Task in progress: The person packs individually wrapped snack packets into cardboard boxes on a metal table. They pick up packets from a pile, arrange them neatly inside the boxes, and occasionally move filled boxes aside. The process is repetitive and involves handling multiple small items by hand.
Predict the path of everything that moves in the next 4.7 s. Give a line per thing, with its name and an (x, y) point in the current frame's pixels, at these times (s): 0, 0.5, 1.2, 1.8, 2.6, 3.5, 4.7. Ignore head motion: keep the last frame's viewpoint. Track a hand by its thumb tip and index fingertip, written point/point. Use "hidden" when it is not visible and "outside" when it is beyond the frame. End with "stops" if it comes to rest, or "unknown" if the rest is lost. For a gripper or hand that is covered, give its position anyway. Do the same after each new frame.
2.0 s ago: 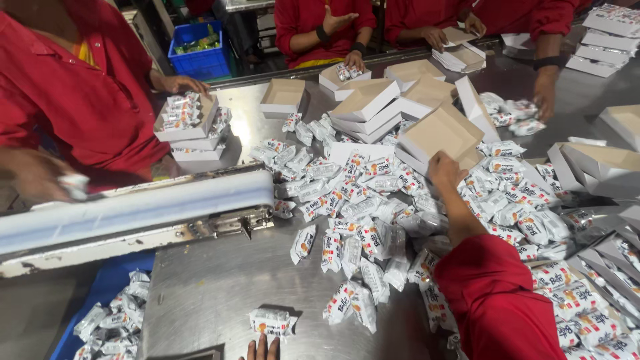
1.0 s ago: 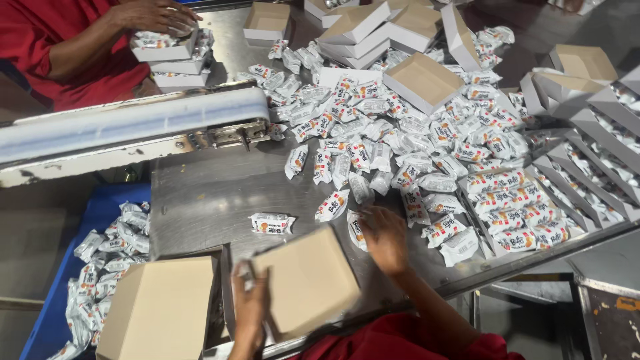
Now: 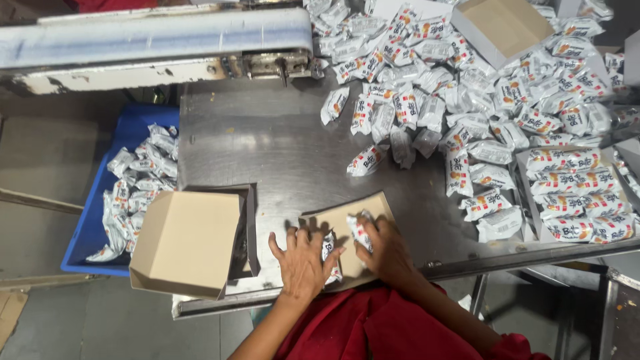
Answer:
white snack packet: (328, 255) (332, 270) (323, 262) stops
white snack packet: (362, 232) (348, 261) stops
white snack packet: (367, 160) (367, 160) (354, 181) (371, 249) (361, 252) stops
white snack packet: (402, 147) (402, 147) (403, 194) (391, 240) (384, 241) stops
white snack packet: (458, 173) (458, 173) (458, 173) (458, 173) (450, 168) (316, 214) (312, 213)
white snack packet: (485, 204) (485, 204) (485, 204) (485, 204) (489, 202) (443, 194) (327, 203)
left hand: (340, 249)/(318, 232) (341, 235)/(321, 209) (365, 183)/(343, 169) (373, 235)/(357, 213) (341, 266)/(330, 244) (327, 219)/(314, 200) (314, 211)/(306, 199)
right hand: (358, 243)/(362, 217) (369, 219)/(374, 198) (397, 198)/(415, 182) (389, 240)/(393, 221) (439, 178)/(461, 166) (434, 203)/(448, 182) (321, 210)/(327, 193)

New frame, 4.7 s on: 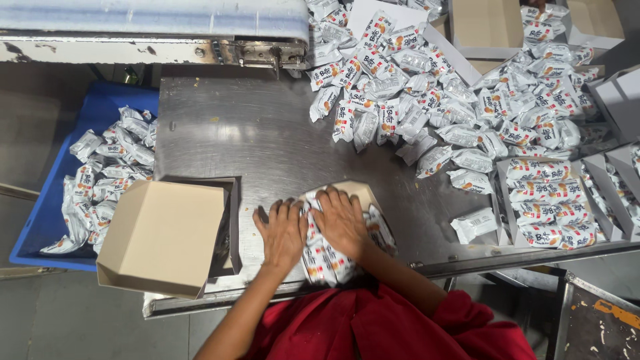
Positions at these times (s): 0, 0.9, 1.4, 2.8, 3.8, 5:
shallow cardboard box: (345, 233) (345, 233) (345, 233) (345, 233) (326, 240) (329, 253)
white snack packet: (305, 215) (299, 202) (299, 202) hidden hidden hidden
white snack packet: (320, 205) (317, 190) (317, 190) hidden hidden hidden
white snack packet: hidden (399, 208) (417, 214) (360, 205) (364, 216) (357, 217)
white snack packet: hidden (399, 141) (390, 143) (341, 205) (342, 221) (340, 228)
left hand: (306, 213)/(299, 200) (391, 166)/(391, 153) (397, 156)/(399, 142) (351, 208)/(331, 191) (347, 209)/(338, 196) (346, 214)/(335, 195)
right hand: (313, 212)/(320, 195) (392, 219)/(407, 200) (417, 212)/(427, 196) (355, 205)/(365, 186) (357, 222)/(370, 202) (356, 220)/(359, 206)

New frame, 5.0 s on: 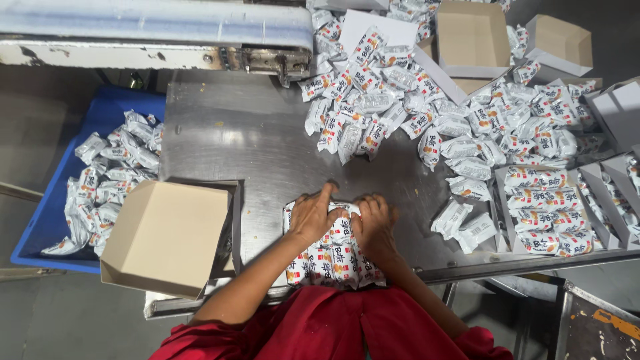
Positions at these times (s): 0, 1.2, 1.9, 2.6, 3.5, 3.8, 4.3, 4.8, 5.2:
shallow cardboard box: (333, 243) (337, 210) (333, 212) (331, 211) (332, 208) (361, 211) (540, 201) (561, 199) (582, 205)
left hand: (344, 211)/(334, 193) (331, 187)/(320, 178) (329, 186)/(321, 171) (345, 250)/(337, 212) (312, 215)/(298, 196) (322, 207)/(321, 185) (322, 213)/(327, 199) (318, 213)/(320, 201) (323, 221)/(322, 210)
right hand: (354, 217)/(357, 204) (374, 248)/(354, 204) (363, 238)/(352, 219) (323, 187)/(327, 175) (359, 200)/(366, 195) (399, 207)/(393, 200) (594, 220)/(587, 212) (596, 201)/(610, 191) (524, 200)/(536, 161)

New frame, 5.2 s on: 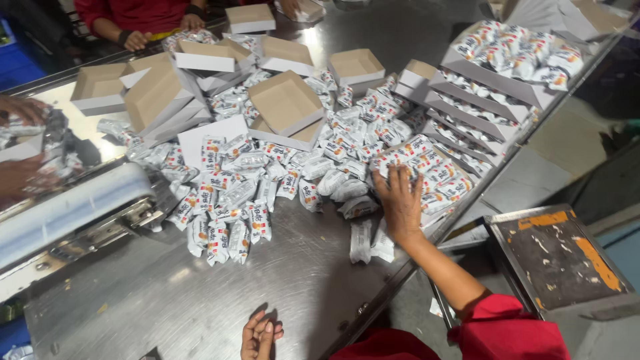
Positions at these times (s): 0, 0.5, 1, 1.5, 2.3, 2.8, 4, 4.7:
shallow cardboard box: (425, 180) (430, 177) (429, 171) (451, 154) (423, 187) stops
shallow cardboard box: (286, 102) (286, 102) (286, 102) (286, 102) (286, 117) (260, 230) (281, 336) (273, 345)
shallow cardboard box: (287, 134) (287, 134) (287, 134) (287, 134) (291, 147) (282, 267) (326, 158) (326, 158)
cardboard box full of snack packets: (432, 217) (432, 217) (432, 217) (446, 193) (422, 195) stops
stack of filled cardboard boxes: (495, 92) (495, 92) (495, 92) (503, 72) (462, 104) stops
white snack packet: (358, 207) (358, 207) (358, 207) (358, 207) (358, 207) (358, 207) (358, 207) (308, 236)
left hand: (269, 325)/(263, 314) (274, 327)/(268, 315) (272, 330)/(266, 318) (273, 333)/(266, 322) (276, 312)/(266, 303) (247, 332)/(231, 324) (251, 352)/(219, 344) (249, 271)/(226, 249)
right hand: (394, 199)/(377, 169) (387, 205)/(371, 180) (402, 203)/(378, 180) (423, 185)/(409, 161) (275, 147)/(276, 146) (318, 262)/(314, 263) (357, 193)/(366, 179) (308, 256)/(298, 226)

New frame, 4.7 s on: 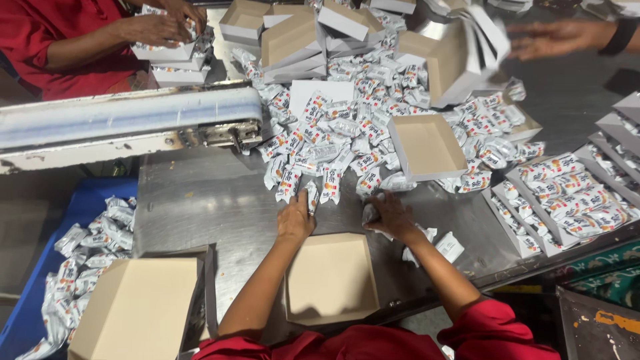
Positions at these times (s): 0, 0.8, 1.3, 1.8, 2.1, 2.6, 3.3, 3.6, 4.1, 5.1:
white snack packet: (311, 197) (308, 299) (316, 282) (324, 296) (322, 305) hidden hidden hidden hidden hidden
white snack packet: (373, 214) (336, 281) (343, 301) (362, 280) (343, 294) (352, 292) (341, 292) (340, 295) (336, 295) (334, 303)
white snack packet: (418, 247) (418, 247) (418, 247) (418, 247) (418, 247) (418, 247) (355, 284) (351, 282) (354, 291) (354, 291)
white snack packet: (448, 247) (448, 247) (448, 247) (448, 247) (448, 247) (448, 247) (448, 247) (448, 247) (448, 247) (382, 239)
white snack packet: hidden (286, 185) (286, 185) (286, 185) (286, 185) (286, 185) (286, 185) (286, 185) (286, 185) (280, 221)
left hand: (313, 217)/(302, 190) (316, 303)/(300, 270) (330, 298)/(314, 261) (326, 317)/(319, 269) (332, 332)/(321, 278) (354, 310)/(348, 271) (348, 318)/(339, 272) (349, 320)/(340, 275) (345, 320)/(335, 276) (291, 228)/(279, 202)
right hand: (367, 230)/(369, 200) (324, 283)/(327, 268) (335, 287)/(343, 274) (361, 285)/(361, 280) (346, 284)/(347, 284) (373, 261)/(377, 255) (374, 297)/(371, 284) (359, 295)/(358, 272) (366, 291)/(368, 267) (388, 239)/(390, 214)

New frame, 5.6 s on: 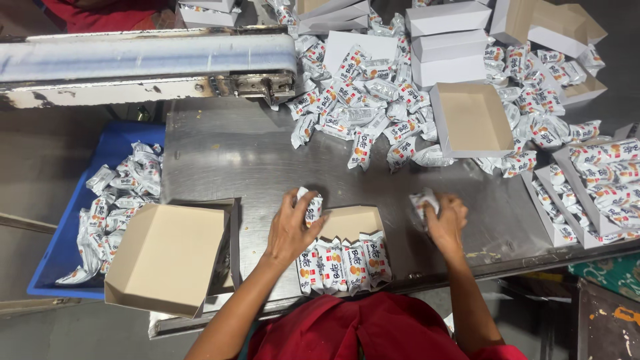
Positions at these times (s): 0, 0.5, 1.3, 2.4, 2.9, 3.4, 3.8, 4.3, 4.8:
white snack packet: (424, 206) (365, 213) (326, 223) (327, 224) (327, 224) hidden hidden hidden hidden
white snack packet: (311, 208) (311, 216) (306, 228) (307, 232) (307, 232) (307, 232) hidden hidden hidden
white snack packet: (361, 149) (361, 149) (361, 149) (357, 149) (353, 165) (347, 202) (346, 220) (341, 229) (340, 230)
white snack packet: (401, 152) (401, 152) (401, 152) (382, 161) (372, 167) (374, 197) (363, 208) (356, 221) (356, 220)
left hand: (326, 218)/(312, 190) (327, 225)/(309, 202) (316, 232)/(307, 220) (350, 161)/(345, 141) (354, 183)/(347, 147) (361, 215)/(338, 187) (346, 224)/(340, 207) (341, 234)/(339, 214) (346, 235)/(339, 218)
right hand: (423, 204)/(434, 191) (357, 219)/(370, 195) (321, 233)/(330, 214) (371, 177)/(375, 164) (373, 181)/(382, 155) (364, 207)/(379, 189) (356, 218)/(363, 203) (349, 230)/(360, 216) (347, 230)/(352, 205)

